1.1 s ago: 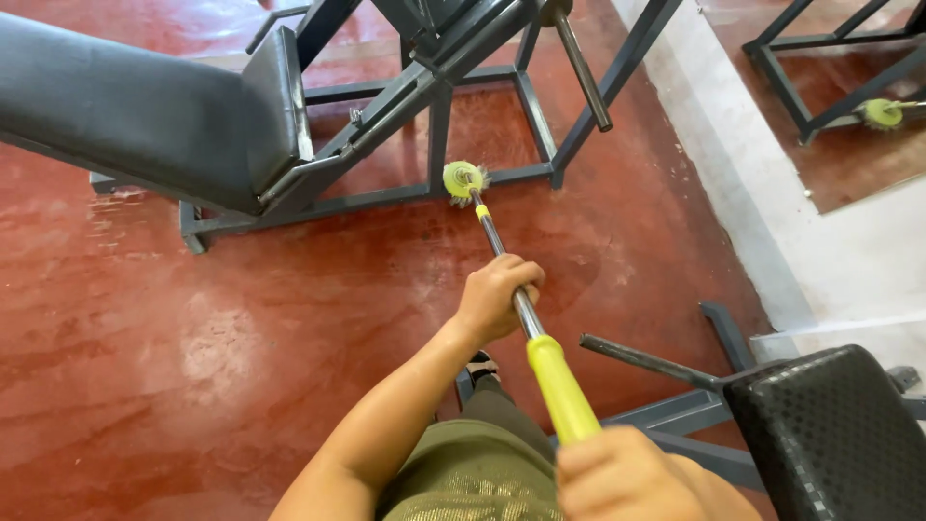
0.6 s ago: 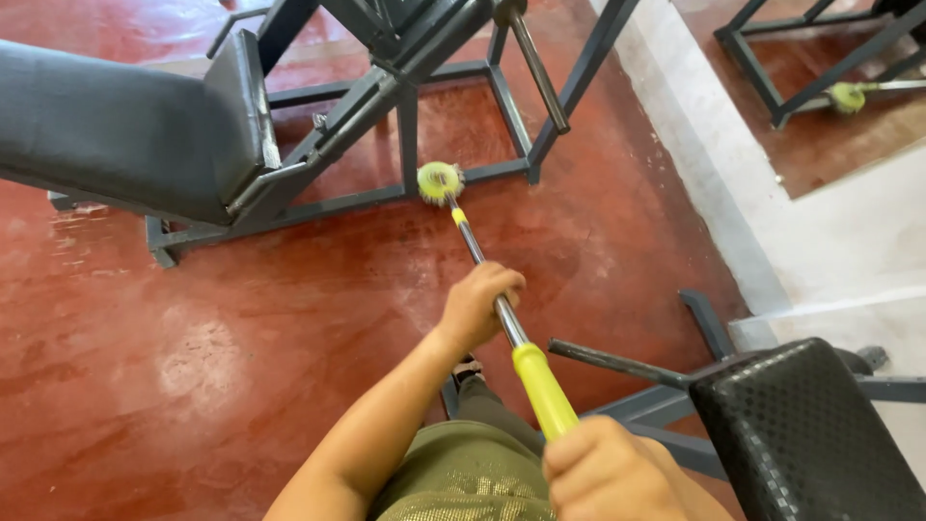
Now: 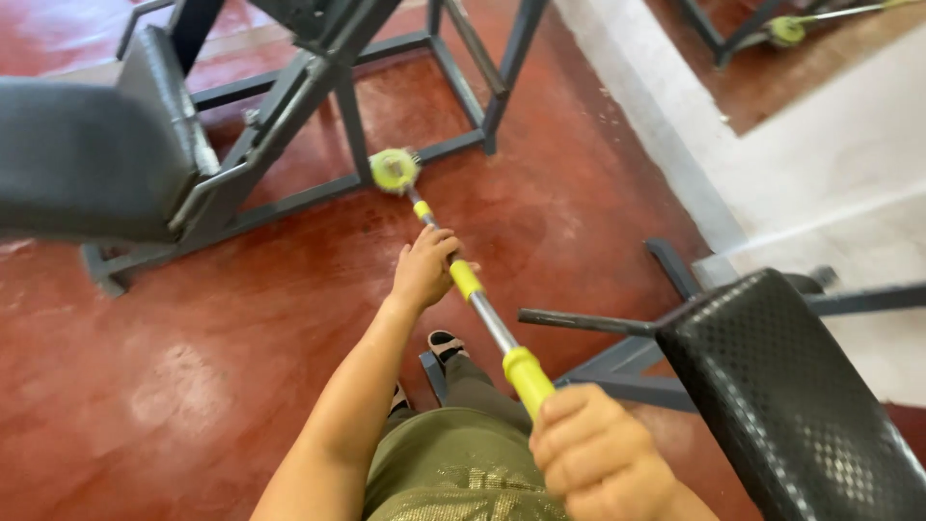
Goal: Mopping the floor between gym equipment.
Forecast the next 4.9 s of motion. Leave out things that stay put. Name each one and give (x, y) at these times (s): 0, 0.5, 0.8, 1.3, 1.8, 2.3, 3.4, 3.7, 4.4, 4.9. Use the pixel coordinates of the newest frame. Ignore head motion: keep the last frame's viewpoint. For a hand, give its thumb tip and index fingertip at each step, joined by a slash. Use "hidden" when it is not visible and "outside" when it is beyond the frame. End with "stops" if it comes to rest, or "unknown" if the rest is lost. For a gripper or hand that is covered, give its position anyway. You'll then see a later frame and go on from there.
yellow-green spin mop with metal pole: (464, 278) (488, 310) (461, 298) (398, 235) (364, 222) (358, 247) (382, 240) (447, 217) (474, 237) (545, 258)
left hand: (478, 267)/(454, 259) (479, 280)/(470, 291) (447, 257)/(444, 275) (442, 283)/(426, 289) (413, 280)/(393, 275) (421, 281)/(407, 284) (442, 273)/(431, 274) (512, 261)/(499, 260) (475, 270)/(482, 251) (530, 302)/(552, 294)
right hand: (544, 496)/(574, 508) (682, 518)/outside outside (426, 381)/(447, 377) (405, 375)/(417, 345) (453, 357)/(470, 350) (493, 319)/(501, 318) (564, 344)/(569, 328) (550, 371)/(567, 367) (713, 500)/(681, 503)

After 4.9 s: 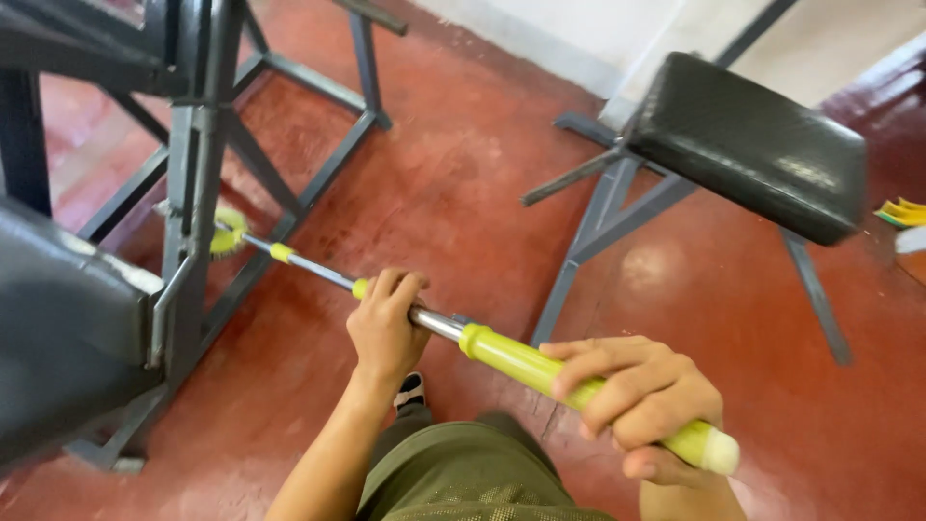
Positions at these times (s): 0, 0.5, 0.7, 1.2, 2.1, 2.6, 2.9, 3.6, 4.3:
yellow-green spin mop with metal pole: (369, 292) (420, 294) (428, 298) (440, 192) (490, 230) (549, 241) (548, 288) (516, 211) (627, 171)
left hand: (414, 302)/(423, 283) (459, 320)/(472, 307) (450, 324)/(471, 304) (407, 295)/(411, 247) (475, 310)/(493, 281) (499, 338)/(530, 291) (550, 378)/(563, 359) (438, 339)/(450, 314) (466, 344)/(474, 323)
right hand: (634, 473)/(624, 454) outside/(605, 515) outside (441, 317)/(453, 303) (479, 371)/(488, 364) (554, 410)/(581, 401) (528, 488)/(558, 489) (487, 342)/(512, 343) (582, 265)/(594, 263)

